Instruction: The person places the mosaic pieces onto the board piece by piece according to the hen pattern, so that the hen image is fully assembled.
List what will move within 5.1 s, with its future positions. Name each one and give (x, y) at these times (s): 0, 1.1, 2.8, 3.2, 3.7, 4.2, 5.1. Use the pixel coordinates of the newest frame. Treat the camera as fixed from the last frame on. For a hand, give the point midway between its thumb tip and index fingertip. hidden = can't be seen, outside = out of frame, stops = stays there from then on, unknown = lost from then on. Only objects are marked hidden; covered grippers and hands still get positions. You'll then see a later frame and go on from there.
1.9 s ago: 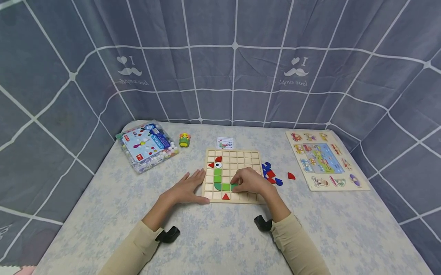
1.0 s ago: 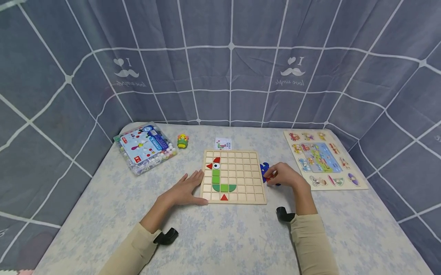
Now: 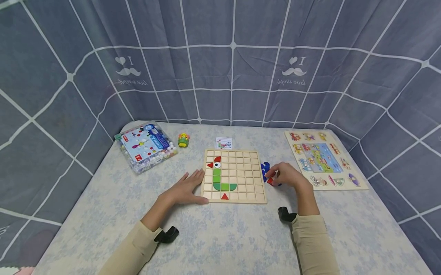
red quarter-circle mosaic piece: (270, 181) (270, 179) (271, 179) (260, 175) (233, 176) (226, 178) (225, 179)
right hand: (268, 181) (268, 181) (269, 180) (257, 178) (231, 179) (223, 180) (222, 180)

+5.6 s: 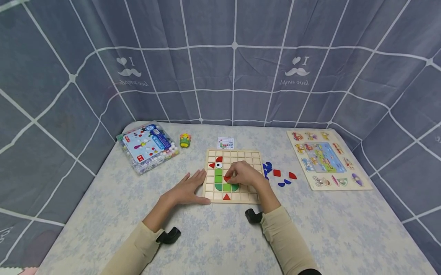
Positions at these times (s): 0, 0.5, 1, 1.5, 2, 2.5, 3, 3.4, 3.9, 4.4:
red square mosaic piece: (277, 173) (277, 173) (277, 173) (277, 172) (277, 172) (276, 172) (275, 171) (272, 170) (252, 172) (236, 178)
right hand: (224, 181) (238, 175) (270, 172) (274, 174) (274, 175) (273, 174) (272, 173) (269, 171) (248, 173) (232, 179)

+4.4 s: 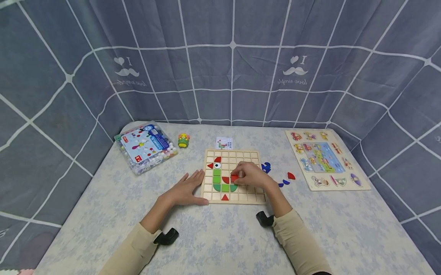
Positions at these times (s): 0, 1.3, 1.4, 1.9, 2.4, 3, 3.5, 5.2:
right hand: (230, 179) (230, 181) (230, 181) (230, 180) (248, 176) (285, 174) (283, 175) (280, 177)

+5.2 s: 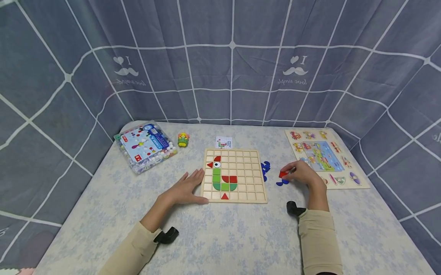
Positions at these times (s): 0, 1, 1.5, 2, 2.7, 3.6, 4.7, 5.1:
red quarter-circle mosaic piece: (283, 174) (265, 173) (251, 176) (244, 178) stops
right hand: (279, 176) (263, 174) (248, 178) (241, 180) (237, 181) (253, 175) (264, 180) (264, 180)

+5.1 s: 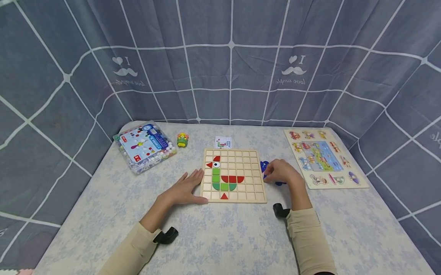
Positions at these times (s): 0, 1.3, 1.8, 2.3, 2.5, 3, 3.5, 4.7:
blue semicircle mosaic piece: (265, 176) (266, 174) (245, 172) (241, 173) stops
right hand: (263, 180) (265, 178) (244, 175) (239, 176) (238, 175) (239, 175) (240, 175) (256, 166)

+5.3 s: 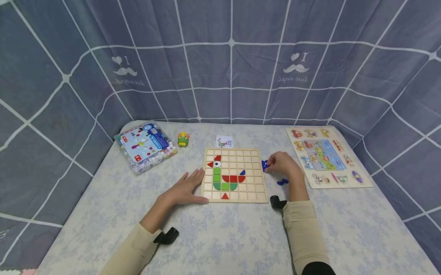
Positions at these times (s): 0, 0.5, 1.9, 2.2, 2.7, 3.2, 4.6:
blue semicircle mosaic piece: (268, 163) (268, 163) (249, 166) stops
right hand: (265, 170) (269, 168) (246, 168) (245, 168) (246, 168) (247, 168) (265, 166)

